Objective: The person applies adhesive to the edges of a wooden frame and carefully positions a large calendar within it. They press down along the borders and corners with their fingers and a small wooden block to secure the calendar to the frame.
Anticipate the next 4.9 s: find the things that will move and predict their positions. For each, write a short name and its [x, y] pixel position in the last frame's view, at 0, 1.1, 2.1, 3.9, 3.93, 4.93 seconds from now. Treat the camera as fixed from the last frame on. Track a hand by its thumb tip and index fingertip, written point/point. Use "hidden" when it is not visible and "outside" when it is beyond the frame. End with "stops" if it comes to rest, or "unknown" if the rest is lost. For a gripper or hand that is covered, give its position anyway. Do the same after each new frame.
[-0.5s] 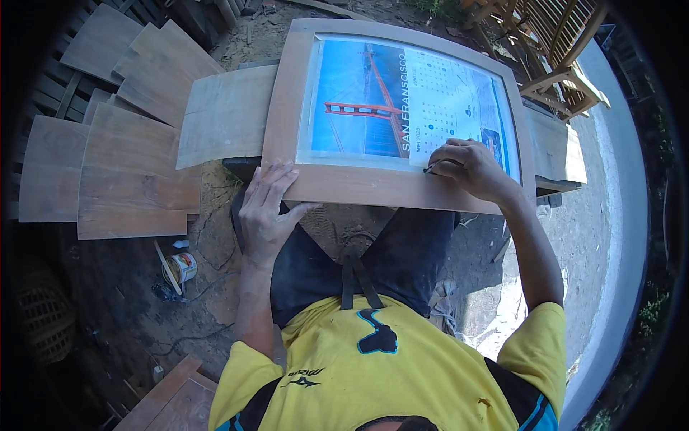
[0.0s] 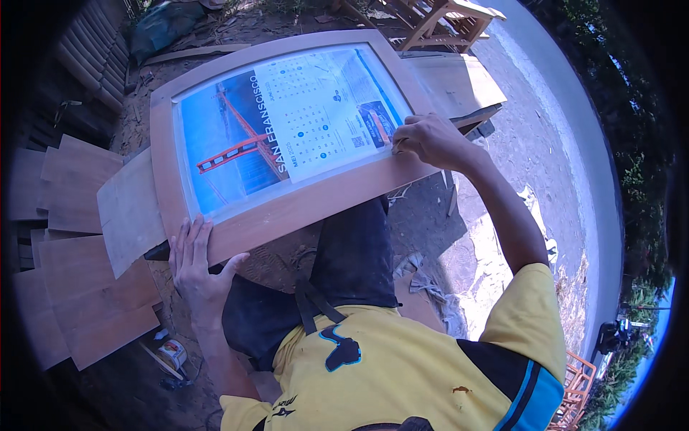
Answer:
wooden frame with San Francisco calendar: [282, 127] [270, 124] [273, 123] [258, 133] [262, 132] [297, 127]
small wooden block: [395, 150] [400, 93] [371, 38] [274, 189] [280, 191] [409, 159]
left hand: [243, 255]/[206, 220] [269, 221]/[286, 182] [299, 233]/[290, 170] [280, 245]/[256, 214] [279, 245]/[252, 213] [264, 245]/[253, 210]
right hand: [399, 142]/[398, 140] [401, 88]/[405, 87] [367, 38]/[364, 36] [283, 178]/[279, 175] [290, 181]/[285, 177] [422, 168]/[423, 161]

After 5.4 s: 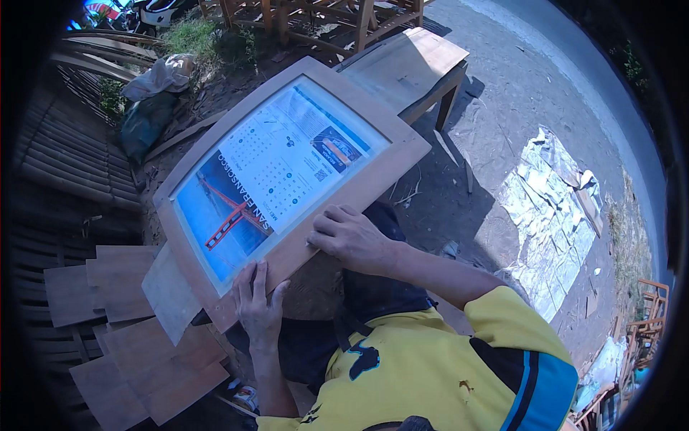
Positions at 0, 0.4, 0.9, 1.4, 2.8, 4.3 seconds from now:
wooden frame with San Francisco calendar: [269, 178] [265, 181] [261, 181] [257, 184] [260, 182] [216, 173]
small wooden block: [311, 244] [388, 126] [380, 118] [372, 112] hidden hidden
left hand: [284, 283]/[261, 262] [310, 266]/[278, 218] [310, 261]/[307, 212] [311, 256]/[306, 208] [142, 217]/[150, 223] [79, 332]/[77, 304]
right hand: [336, 231]/[330, 222] [388, 124]/[391, 121] [320, 75]/[321, 73] [377, 112]/[377, 109] [422, 147]/[435, 149] [421, 79]/[416, 88]

